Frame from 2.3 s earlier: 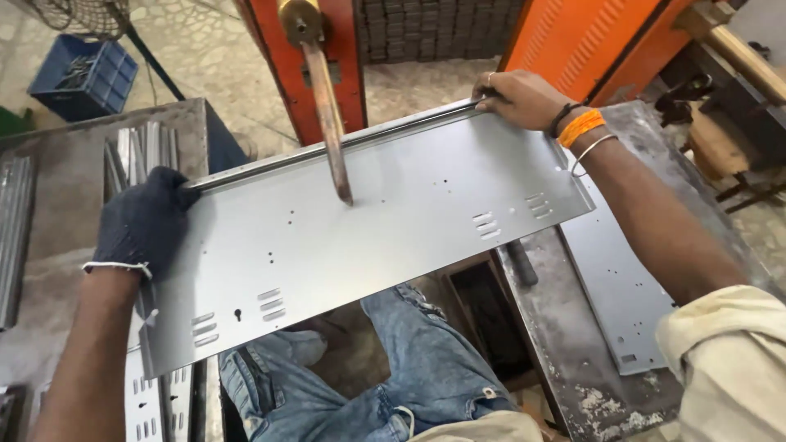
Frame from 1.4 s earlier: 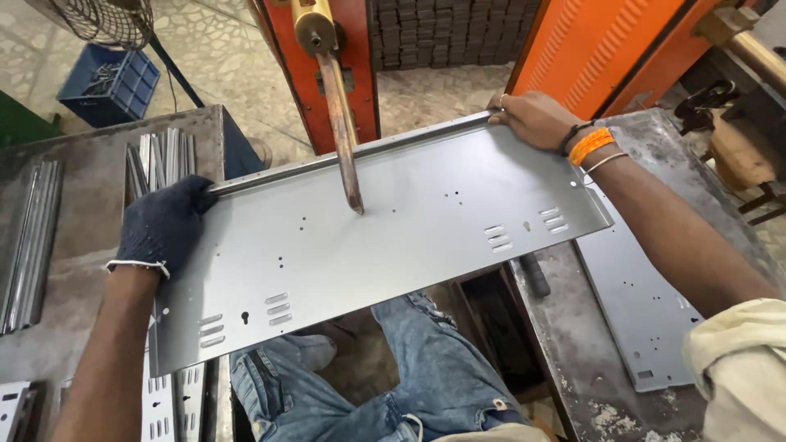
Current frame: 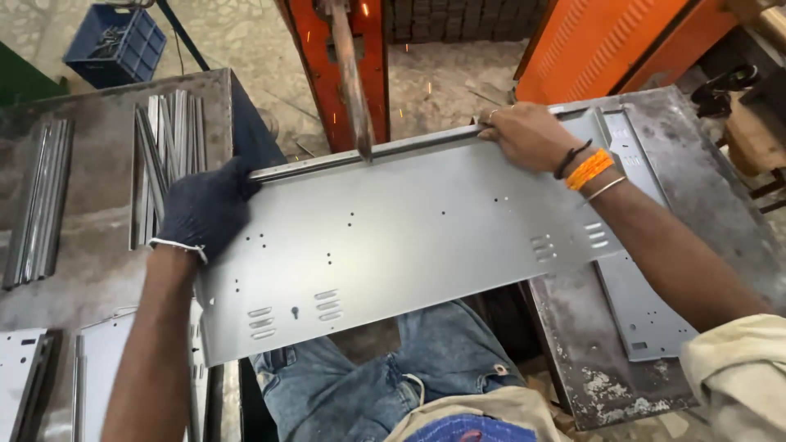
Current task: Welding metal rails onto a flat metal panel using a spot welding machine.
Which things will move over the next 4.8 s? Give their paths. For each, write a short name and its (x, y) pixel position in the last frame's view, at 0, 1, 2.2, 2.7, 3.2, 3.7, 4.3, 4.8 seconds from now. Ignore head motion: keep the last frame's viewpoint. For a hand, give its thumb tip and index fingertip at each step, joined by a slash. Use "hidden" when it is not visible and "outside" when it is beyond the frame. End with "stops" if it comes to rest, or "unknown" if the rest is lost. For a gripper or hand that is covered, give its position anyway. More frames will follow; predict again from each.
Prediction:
grey vented sheet-metal panel: (405, 237) (456, 233) (355, 246) (302, 269) (293, 282) (275, 281) (228, 305) (320, 305)
long thin metal spacer bar: (393, 147) (449, 145) (347, 157) (299, 172) (279, 182) (248, 194) (233, 215) (290, 234)
narrow metal rail: (393, 155) (449, 152) (347, 165) (305, 177) (291, 187) (208, 208) (252, 215) (295, 241)
left hand: (252, 189)/(252, 169) (313, 166)/(309, 149) (336, 176)/(320, 155) (317, 184)/(282, 177) (298, 195)/(255, 201) (325, 183)/(297, 186) (273, 213)/(241, 222) (326, 234)/(294, 245)
right hand: (482, 135)/(492, 126) (515, 141)/(540, 133) (420, 157)/(449, 144) (448, 152)/(459, 145) (440, 151)/(443, 143) (423, 151)/(426, 144) (419, 165)/(420, 163) (441, 186)/(433, 161)

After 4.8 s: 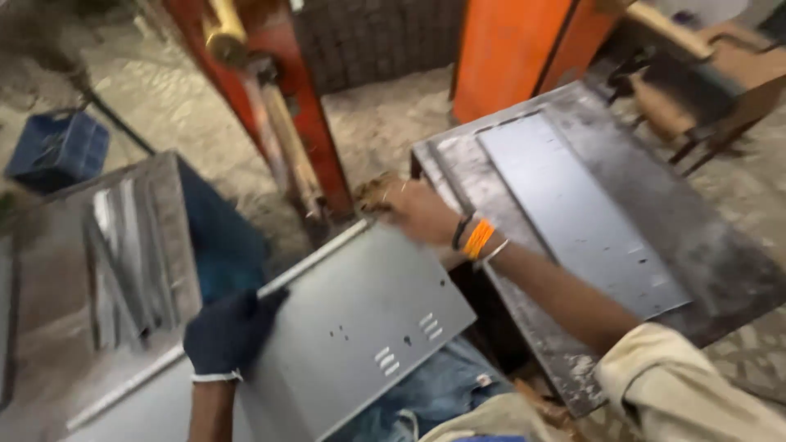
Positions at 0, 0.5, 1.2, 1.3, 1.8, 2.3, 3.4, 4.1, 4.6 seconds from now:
grey vented sheet-metal panel: (289, 368) (331, 348) (332, 343) (330, 348) (309, 375) outside hidden hidden hidden
grey vented sheet-metal panel: (577, 215) (577, 215) (577, 215) (577, 215) (577, 215) (577, 215) (577, 215) (574, 204) (540, 234)
long thin metal spacer bar: (246, 304) (311, 292) (321, 291) (318, 296) (312, 296) (462, 270) (453, 214) (570, 245) (590, 240)
narrow metal rail: (252, 311) (318, 294) (321, 297) (318, 301) (302, 312) hidden hidden hidden hidden
left hand: (283, 295)/(253, 314) (336, 295)/(315, 295) (337, 308)/(313, 304) (333, 307)/(309, 305) (317, 319)/(295, 312) (140, 406)/(145, 415) (471, 271)/(472, 258) (510, 283)/(512, 280) (541, 277)/(533, 259)
right hand: (384, 224)/(372, 203) (391, 277)/(376, 246) (383, 260)/(373, 248) (374, 258)/(368, 254) (383, 267)/(380, 262) (486, 274)/(486, 268) (503, 261)/(509, 254) (561, 249)/(567, 245) (579, 237)/(581, 245)

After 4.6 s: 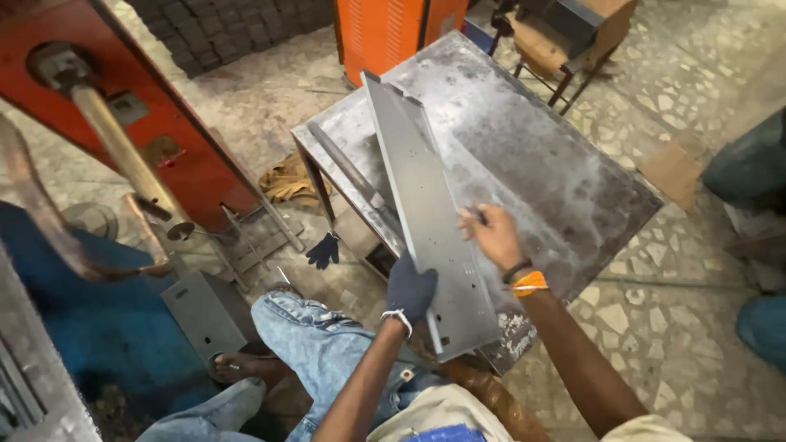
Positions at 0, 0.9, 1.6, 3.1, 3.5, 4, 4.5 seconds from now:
grey vented sheet-metal panel: (427, 219) (187, 312) (129, 320) (197, 264) (190, 263) (191, 260) (197, 260)
long thin metal spacer bar: (473, 216) (220, 170) (180, 234) (111, 181) (123, 175) (118, 174) (129, 174)
narrow metal rail: hidden hidden hidden outside outside outside (8, 347)
left hand: (432, 269)/(423, 250) (173, 429)/(169, 390) outside (4, 431)/(0, 429) (29, 407)/(31, 409) (69, 400)/(50, 412) (75, 402)/(75, 412)
right hand: (462, 215)/(467, 222) (287, 262)/(273, 247) (244, 204)/(235, 191) (168, 198)/(203, 190) (178, 192)/(207, 186) (173, 190)/(202, 183) (182, 189)/(213, 182)

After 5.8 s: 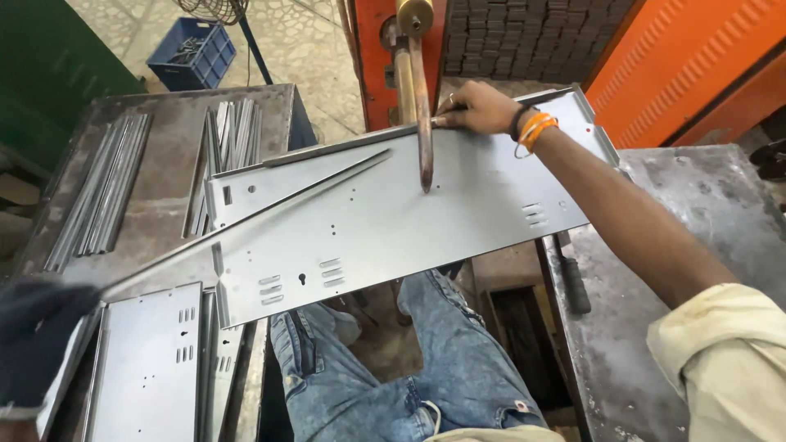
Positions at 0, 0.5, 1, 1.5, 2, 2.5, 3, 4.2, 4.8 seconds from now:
long thin metal spacer bar: (411, 129) (410, 131) (408, 129) (408, 131) (401, 129) (395, 129) (394, 128) (405, 132) (405, 134)
narrow metal rail: hidden (367, 147) (408, 139) (408, 138) (402, 135) (396, 136) (395, 134) (404, 139) (404, 140)
right hand: (439, 119)/(440, 114) (435, 125)/(435, 122) (438, 121)/(437, 118) (439, 124)/(440, 121) (433, 127)/(440, 121) (436, 126)/(438, 122) (431, 127)/(435, 121) (545, 116)/(552, 107) (542, 116)/(545, 111)

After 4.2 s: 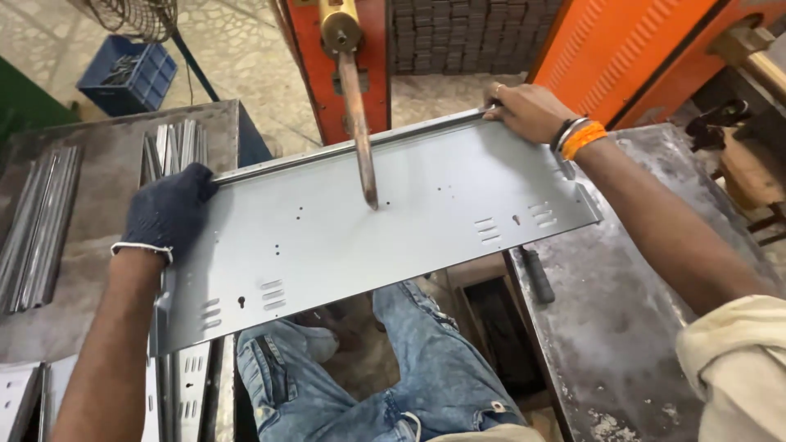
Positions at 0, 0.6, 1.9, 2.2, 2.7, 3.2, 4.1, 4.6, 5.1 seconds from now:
grey vented sheet-metal panel: (375, 227) (377, 224) (395, 282) (432, 274) (459, 275) (477, 266) (531, 269) (386, 273) (317, 298)
long thin metal spacer bar: (350, 144) (351, 145) (368, 197) (411, 186) (451, 185) (469, 180) (519, 188) (355, 191) (293, 215)
narrow metal rail: (350, 151) (351, 152) (368, 203) (412, 192) (451, 192) (469, 186) (520, 195) (357, 197) (294, 222)
left hand: (209, 187)/(205, 183) (208, 187)/(203, 179) (215, 246)/(217, 234) (262, 231)/(265, 216) (297, 223)/(300, 214) (315, 204)/(317, 188) (334, 172)/(357, 154) (225, 248)/(206, 235) (246, 240)/(226, 208)
right hand: (487, 112)/(493, 101) (485, 112)/(487, 106) (512, 165)/(513, 158) (453, 183)/(459, 172) (480, 186)/(491, 177) (491, 181)/(502, 173) (534, 179)/(553, 177) (424, 179)/(432, 164) (411, 182)/(421, 181)

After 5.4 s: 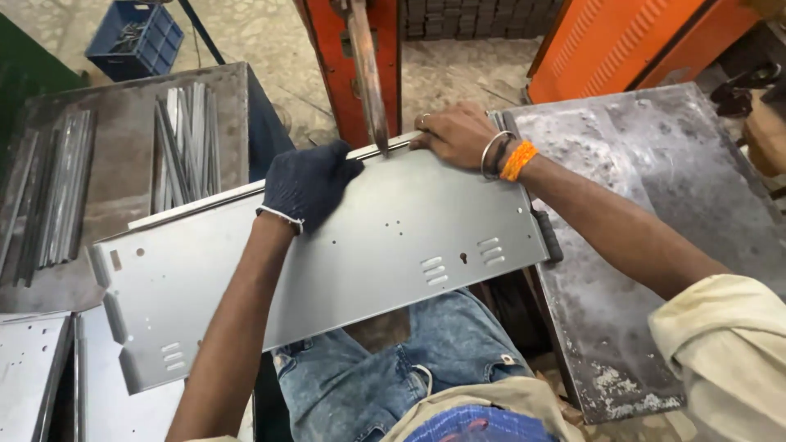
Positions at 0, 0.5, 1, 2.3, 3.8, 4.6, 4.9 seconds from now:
grey vented sheet-metal panel: (322, 258) (322, 265) (244, 286) (292, 318) (323, 326) (328, 331) (326, 335)
long thin metal spacer bar: (260, 188) (262, 189) (191, 203) (333, 212) (350, 243) (348, 251) (344, 256)
narrow metal rail: (260, 194) (261, 196) (190, 211) (336, 218) (349, 250) (346, 257) (343, 263)
left hand: (358, 166)/(347, 155) (368, 167)/(346, 170) (306, 179)/(287, 184) (333, 227)/(313, 227) (367, 269)/(334, 262) (358, 285)/(334, 261) (355, 286)/(332, 259)
right hand: (414, 142)/(429, 142) (416, 152)/(426, 148) (413, 144)/(415, 135) (450, 176)/(451, 165) (402, 249)/(381, 220) (389, 262)/(370, 227) (381, 264)/(369, 234)

